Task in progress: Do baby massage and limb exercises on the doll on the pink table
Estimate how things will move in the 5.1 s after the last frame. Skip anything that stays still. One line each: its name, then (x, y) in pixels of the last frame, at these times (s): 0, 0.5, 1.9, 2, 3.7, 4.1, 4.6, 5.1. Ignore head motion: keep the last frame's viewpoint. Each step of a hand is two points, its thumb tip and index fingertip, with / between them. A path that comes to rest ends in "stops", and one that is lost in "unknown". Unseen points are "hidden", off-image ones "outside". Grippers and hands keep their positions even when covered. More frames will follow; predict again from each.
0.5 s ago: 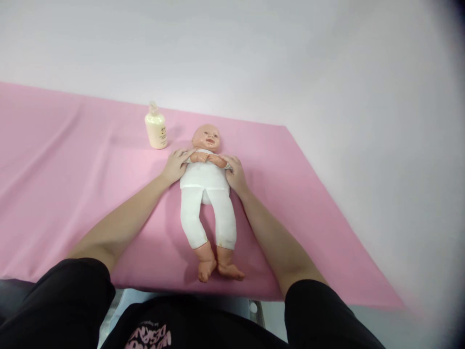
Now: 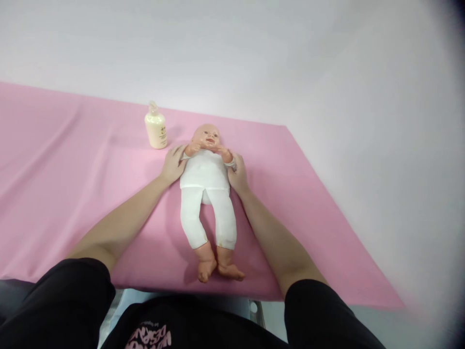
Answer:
left hand: (186, 158)/(188, 145) (164, 143)/(160, 145) (152, 143)/(160, 143) (154, 142)/(160, 141) (161, 142)/(166, 145) (192, 159)/(191, 149) (171, 145)/(169, 139) (167, 142)/(163, 134)
right hand: (228, 166)/(227, 151) (245, 162)/(259, 152) (245, 161)/(258, 151) (249, 159)/(257, 151) (252, 158)/(255, 146) (228, 164)/(224, 154) (241, 159)/(245, 148) (247, 159)/(251, 148)

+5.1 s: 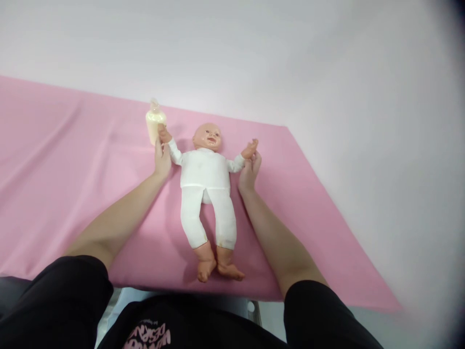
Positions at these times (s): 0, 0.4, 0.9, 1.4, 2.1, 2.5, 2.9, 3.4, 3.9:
left hand: (167, 141)/(164, 132) (191, 159)/(197, 149) (168, 142)/(162, 132) unknown
right hand: (248, 158)/(252, 148) (227, 165)/(222, 156) (242, 159)/(253, 146) (246, 158)/(254, 146) (236, 159)/(240, 148) unknown

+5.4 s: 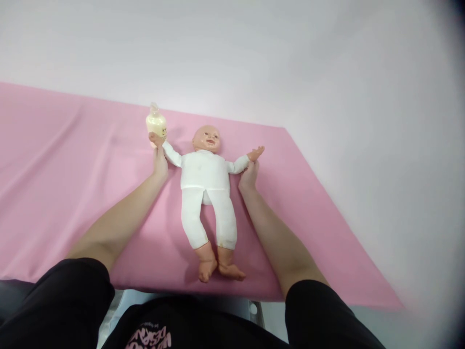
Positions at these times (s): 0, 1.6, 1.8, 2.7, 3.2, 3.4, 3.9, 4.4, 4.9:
left hand: (160, 142)/(167, 145) (184, 152)/(183, 143) (194, 161)/(196, 151) (167, 144)/(170, 140) (193, 160)/(194, 150) (187, 155)/(188, 146) (159, 142)/(165, 144) (194, 161)/(195, 151) (194, 162)/(195, 151)
right hand: (250, 158)/(252, 148) (234, 163)/(235, 151) (225, 167)/(221, 156) (247, 160)/(248, 149) (224, 166)/(223, 156) (230, 162)/(231, 152) (251, 162)/(257, 151) (224, 166)/(222, 155) (222, 167)/(218, 156)

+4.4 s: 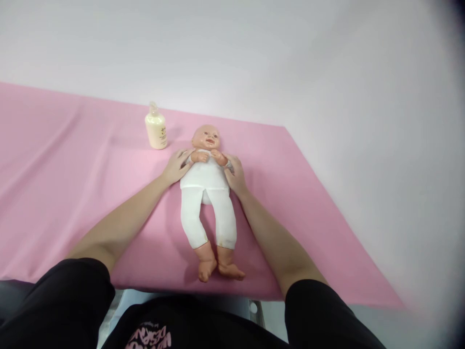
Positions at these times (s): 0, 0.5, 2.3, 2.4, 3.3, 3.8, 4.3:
left hand: (194, 161)/(194, 151) (193, 162)/(195, 151) (182, 153)/(178, 144) (180, 152)/(178, 146) (183, 157)/(178, 141) (197, 174)/(194, 164) (189, 157)/(180, 138)
right hand: (223, 165)/(222, 155) (222, 167)/(217, 156) (235, 159)/(237, 153) unknown

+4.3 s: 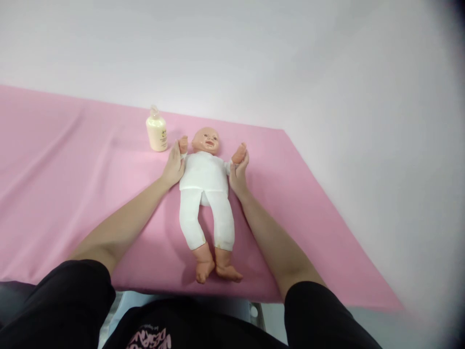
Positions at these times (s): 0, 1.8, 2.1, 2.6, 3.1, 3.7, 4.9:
left hand: (189, 159)/(181, 140) (196, 170)/(193, 152) (186, 157)/(179, 140) (183, 160)/(181, 148) (185, 158)/(180, 142) (198, 176)/(196, 166) (188, 160)/(173, 138)
right hand: (232, 163)/(244, 149) (225, 173)/(228, 156) (235, 163)/(240, 152) (230, 163)/(238, 151) (231, 163)/(239, 150) (220, 176)/(219, 163) (224, 166)/(237, 150)

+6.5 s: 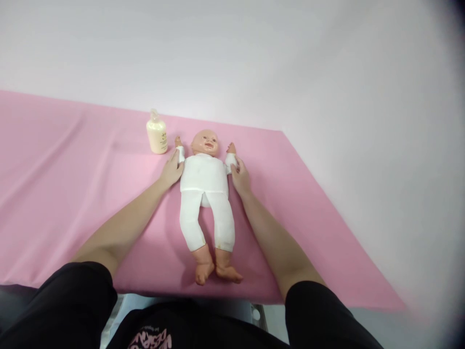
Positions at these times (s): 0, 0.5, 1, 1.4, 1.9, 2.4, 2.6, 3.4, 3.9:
left hand: (184, 162)/(179, 148) (185, 162)/(180, 151) (187, 162)/(171, 141) (188, 161)/(183, 153) (188, 174)/(189, 163) (187, 165)/(185, 150) (185, 158)/(174, 142) (182, 163)/(178, 146) (190, 162)/(182, 146)
right hand: (231, 162)/(234, 156) (228, 165)/(231, 156) (226, 166)/(242, 152) (226, 166)/(230, 160) (224, 174)/(227, 162) (224, 169)/(229, 153) (229, 163)/(237, 149) (226, 165)/(236, 152) (224, 165)/(236, 149)

